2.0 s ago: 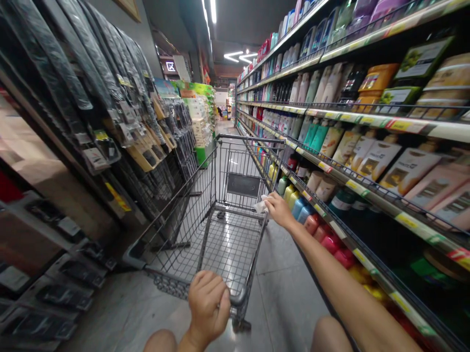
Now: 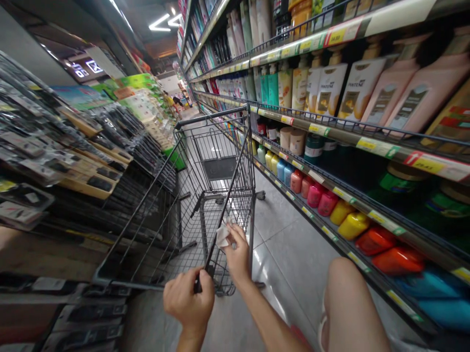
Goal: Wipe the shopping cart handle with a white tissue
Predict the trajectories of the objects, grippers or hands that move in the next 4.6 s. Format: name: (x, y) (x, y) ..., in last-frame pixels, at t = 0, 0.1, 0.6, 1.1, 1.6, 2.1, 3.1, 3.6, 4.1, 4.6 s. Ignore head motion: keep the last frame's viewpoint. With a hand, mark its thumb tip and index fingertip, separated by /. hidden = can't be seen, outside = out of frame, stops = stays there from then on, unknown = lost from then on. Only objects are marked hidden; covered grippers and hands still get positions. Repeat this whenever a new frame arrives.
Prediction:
gray wire shopping cart: (195, 206) (197, 206) (196, 207) (194, 207) (191, 211) (187, 213) (188, 214) (191, 212) stops
white tissue: (223, 236) (225, 236) (223, 254) (231, 224) (231, 264) (228, 266) (230, 263) (235, 254) (240, 231) (234, 261)
right hand: (226, 240)/(224, 226) (228, 243)/(223, 234) (228, 265)/(218, 254) (234, 225)/(228, 219) (232, 270)/(224, 265) (232, 269)/(225, 259) (230, 267)/(225, 260) (239, 255)/(236, 248) (240, 228)/(239, 223) (234, 269)/(231, 265)

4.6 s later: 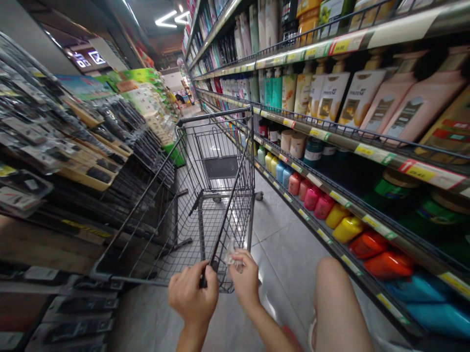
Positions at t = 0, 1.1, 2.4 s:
white tissue: (231, 257) (240, 265) (238, 250)
left hand: (207, 267)/(210, 264) (217, 265)/(210, 271) (207, 281)/(200, 287)
right hand: (231, 264)/(228, 261) (241, 263)/(244, 263) (237, 256)/(234, 250)

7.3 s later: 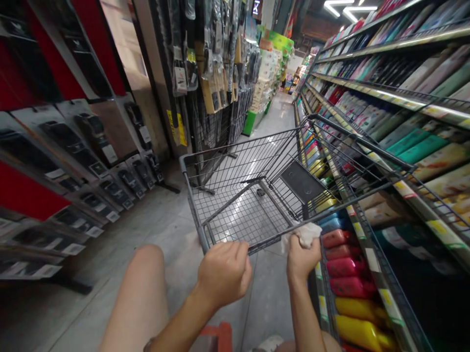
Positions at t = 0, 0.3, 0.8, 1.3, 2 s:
gray wire shopping cart: (268, 192) (261, 191) stops
white tissue: (305, 235) (285, 248) (300, 217) (264, 234) (316, 206)
left hand: (244, 258)/(247, 253) (245, 261)/(247, 256) (245, 259)/(248, 253) (247, 260)/(247, 256) (231, 251)/(231, 239)
right hand: (294, 235)/(299, 235) (277, 249)/(282, 244) (304, 226)/(301, 217) (272, 250)/(265, 233) (323, 211)/(317, 208)

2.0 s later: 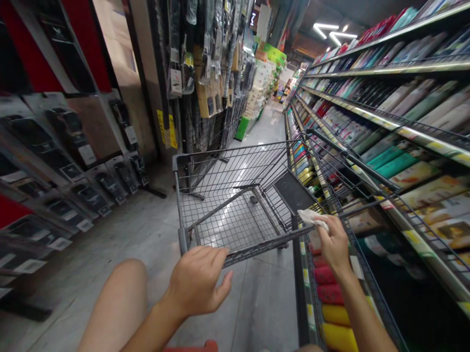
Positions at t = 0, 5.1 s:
white tissue: (311, 219) (234, 246)
right hand: (318, 224)/(312, 221) (225, 261)/(229, 251)

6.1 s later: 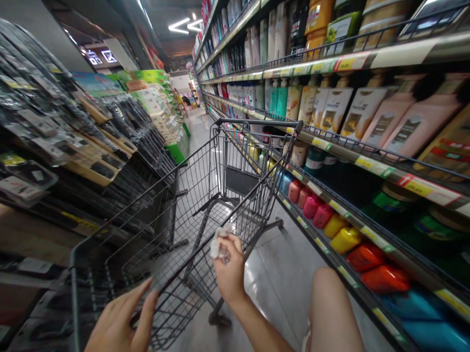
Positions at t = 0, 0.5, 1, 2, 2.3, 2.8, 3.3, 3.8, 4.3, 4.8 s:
gray wire shopping cart: (195, 227) (201, 223) (209, 212) (214, 206) (216, 202) (217, 205) (215, 208) (210, 211) (201, 222) (193, 226)
white tissue: (220, 245) (274, 183) (269, 180) (282, 163) (268, 178) (229, 237) (270, 185) (219, 250) (241, 229) (253, 215)
left hand: (152, 301)/(154, 284) (255, 188)/(250, 194) (258, 186)/(250, 193) (260, 189)/(251, 196) (260, 189)/(252, 194) (261, 188)/(251, 195) (262, 187)/(253, 195) (262, 185)/(255, 194) (224, 232)/(215, 244) (201, 258)/(192, 277)
right hand: (219, 254)/(214, 240) (276, 186)/(279, 181) (267, 179)/(268, 177) (282, 167)/(281, 159) (268, 184)/(267, 175) (230, 239)/(226, 231) (269, 188)/(270, 182) (216, 254)/(216, 244) (243, 231)/(242, 224) (247, 216)/(250, 212)

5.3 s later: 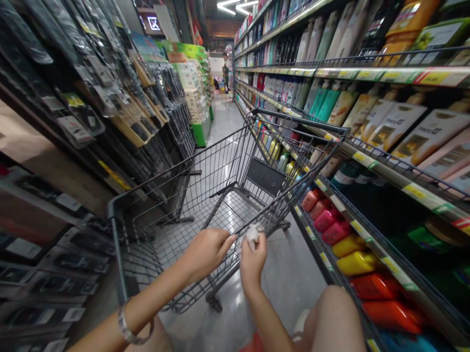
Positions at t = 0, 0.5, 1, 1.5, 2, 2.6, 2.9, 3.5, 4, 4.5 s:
gray wire shopping cart: (222, 205) (224, 209) (224, 212) (225, 210) (228, 211) (228, 208) (228, 207) (228, 206) (229, 204) (233, 205)
white tissue: (253, 234) (238, 253) (234, 261) (265, 228) (256, 240) (273, 232) (281, 219) (288, 213) (284, 211) (278, 219)
right hand: (247, 238)/(249, 240) (224, 268)/(230, 253) (228, 268)/(236, 253) (261, 228)/(267, 220) (254, 241)/(254, 240) (274, 234)/(274, 231) (280, 213)/(284, 213) (286, 206)/(290, 211) (284, 213)/(283, 208) (279, 221)/(279, 219)

